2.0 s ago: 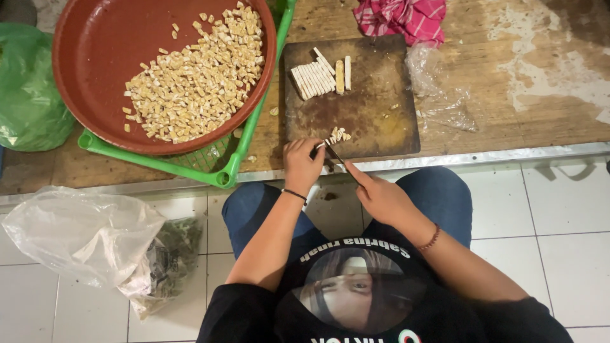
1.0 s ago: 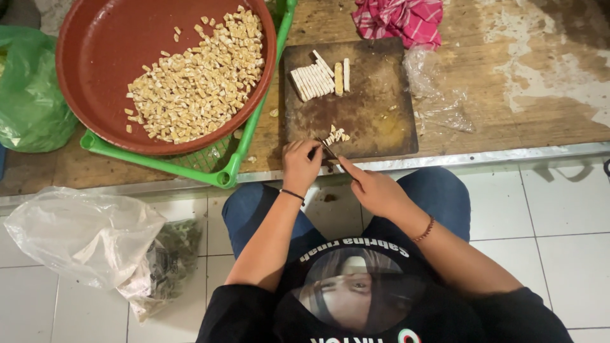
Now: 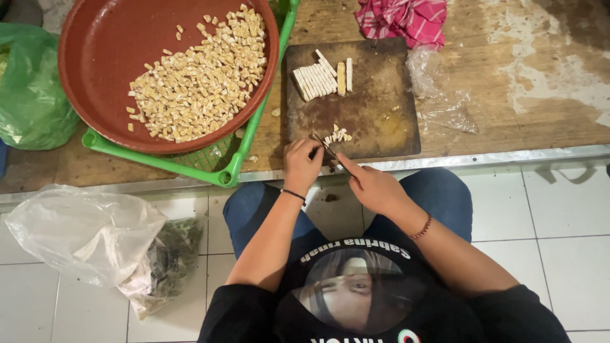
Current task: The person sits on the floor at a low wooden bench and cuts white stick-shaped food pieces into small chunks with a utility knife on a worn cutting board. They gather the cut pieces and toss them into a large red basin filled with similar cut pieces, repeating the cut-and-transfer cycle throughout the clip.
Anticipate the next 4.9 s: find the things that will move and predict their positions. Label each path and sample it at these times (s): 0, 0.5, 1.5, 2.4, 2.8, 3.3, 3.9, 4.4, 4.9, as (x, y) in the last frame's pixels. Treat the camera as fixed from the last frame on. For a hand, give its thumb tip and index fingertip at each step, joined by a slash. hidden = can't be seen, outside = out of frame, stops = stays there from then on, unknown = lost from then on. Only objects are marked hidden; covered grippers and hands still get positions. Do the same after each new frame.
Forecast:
yellow and black utility knife: (336, 157) (351, 171) (344, 167) (339, 165) (348, 161) (377, 160) (387, 151) (389, 145) (388, 145)
handful of cut tempeh chunks: (338, 135) (338, 135) (338, 135) (338, 135) (338, 135) (339, 137) (341, 126) (332, 113) (238, 75)
left hand: (321, 147)/(318, 146) (321, 148)/(319, 147) (319, 149)/(318, 147) (318, 148)/(316, 148) (315, 147)/(315, 143) (344, 156)/(328, 119) (345, 130)/(338, 122) (339, 110)/(333, 104) (246, 59)/(244, 58)
right hand: (351, 180)/(340, 152) (367, 193)/(355, 165) (361, 193)/(349, 165) (354, 191)/(342, 162) (363, 182)/(352, 155) (385, 183)/(381, 156) (392, 175)/(394, 147) (396, 169)/(397, 139) (394, 168)/(396, 139)

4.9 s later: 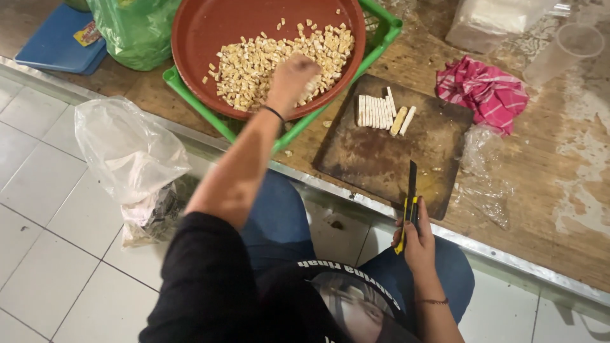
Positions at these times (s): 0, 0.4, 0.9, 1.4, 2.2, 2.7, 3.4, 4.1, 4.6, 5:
yellow and black utility knife: (412, 201) (411, 200) (417, 202) (414, 201) (406, 208) (370, 196) (369, 193) (376, 205) (376, 195) (366, 191)
white tempeh stick: (408, 120) (408, 120) (408, 120) (414, 122) (355, 168) (354, 172) (355, 171) (356, 170) (355, 172) (351, 172)
left hand: (321, 67)/(320, 66) (264, 57)/(268, 55) (372, 113)/(365, 109) (403, 126)/(407, 121) (357, 176)/(359, 162) (358, 176)/(358, 166) stops
right hand: (408, 225)/(422, 199) (407, 223)/(420, 198) (409, 223)/(427, 200) (403, 219)/(415, 197) (398, 232)/(412, 206) (371, 225)/(378, 196) (372, 221)/(377, 193) (377, 231)/(383, 202) (376, 222)/(383, 194) (367, 219)/(373, 190)

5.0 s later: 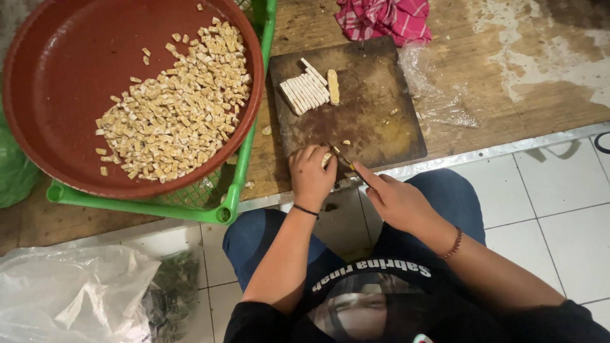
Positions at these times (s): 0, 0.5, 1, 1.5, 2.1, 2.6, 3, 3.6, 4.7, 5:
yellow and black utility knife: (352, 167) (356, 173) (355, 167) (345, 166) (363, 174) (351, 167) (345, 164) (348, 173) (342, 166) (347, 172)
right hand: (369, 192)/(358, 162) (374, 199)/(362, 169) (372, 193)/(362, 162) (362, 189)/(349, 159) (380, 199)/(369, 167) (368, 191)/(356, 160) (363, 189)/(350, 158) (366, 198)/(355, 168) (360, 189)/(348, 160) (366, 197)/(354, 167)

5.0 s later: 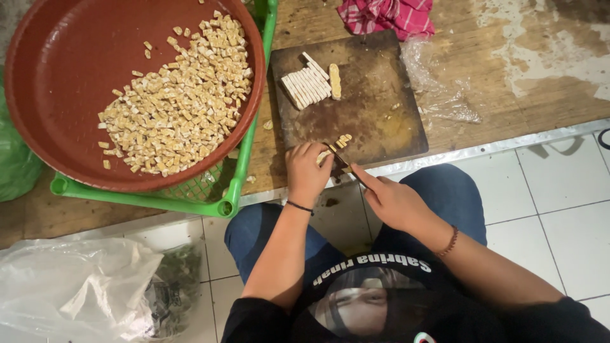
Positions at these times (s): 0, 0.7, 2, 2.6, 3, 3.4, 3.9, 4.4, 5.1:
yellow and black utility knife: (349, 169) (358, 162) (359, 168) (345, 164) (349, 170) (359, 167) (347, 162) (342, 162) (363, 164)
right hand: (368, 193)/(356, 163) (375, 188)/(365, 157) (376, 194)/(365, 162) (363, 188)/(351, 158) (368, 196)/(355, 166) (376, 192)/(365, 163) (365, 187)/(352, 156) (360, 188)/(348, 157) (378, 188)/(368, 158)

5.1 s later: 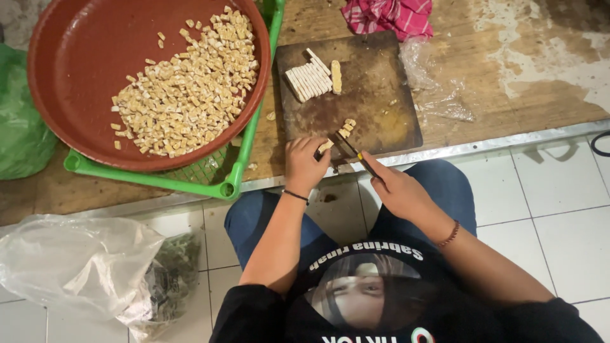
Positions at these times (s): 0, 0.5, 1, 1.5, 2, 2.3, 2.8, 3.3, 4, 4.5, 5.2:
yellow and black utility knife: (360, 157) (344, 156) (347, 162) (361, 160) (343, 157) (343, 158) (355, 163) (356, 153) (343, 159) (354, 164) (340, 158)
right hand: (374, 181)/(365, 152) (361, 179)/(347, 150) (365, 185)/(353, 157) (378, 181)/(366, 153) (361, 179)/(349, 150) (361, 182)/(347, 153) (372, 186)/(360, 158) (371, 176)/(361, 148) (359, 182)/(347, 154) (370, 186)/(359, 158) (357, 181)/(345, 152)

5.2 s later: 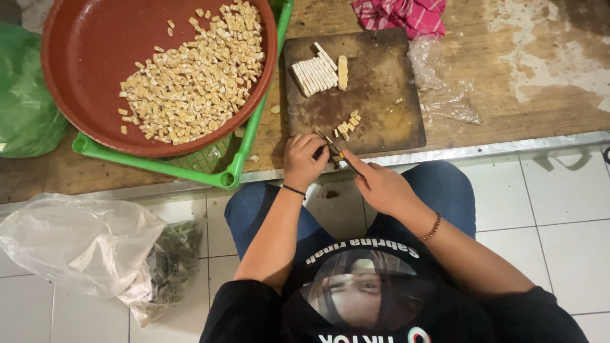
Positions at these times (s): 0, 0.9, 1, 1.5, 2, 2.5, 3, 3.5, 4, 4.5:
yellow and black utility knife: (341, 155) (352, 156) (346, 156) (339, 156) (351, 156) (338, 157) (345, 161) (374, 128) (395, 96) (397, 95)
left hand: (325, 147)/(322, 145) (324, 147)/(321, 142) (323, 148)/(320, 144) (323, 146)/(321, 145) (322, 145)/(321, 143) (320, 146)/(319, 145) (321, 144)/(320, 143) (330, 137)/(328, 121) (354, 124)/(351, 109) (346, 114)/(342, 106)
right hand: (357, 179)/(347, 149) (366, 179)/(356, 150) (361, 181)/(351, 152) (356, 178)/(344, 150) (367, 179)/(356, 151) (356, 180)/(344, 152) (362, 183)/(350, 155) (388, 153)/(383, 123) (399, 124)/(403, 92) (399, 124)/(407, 89)

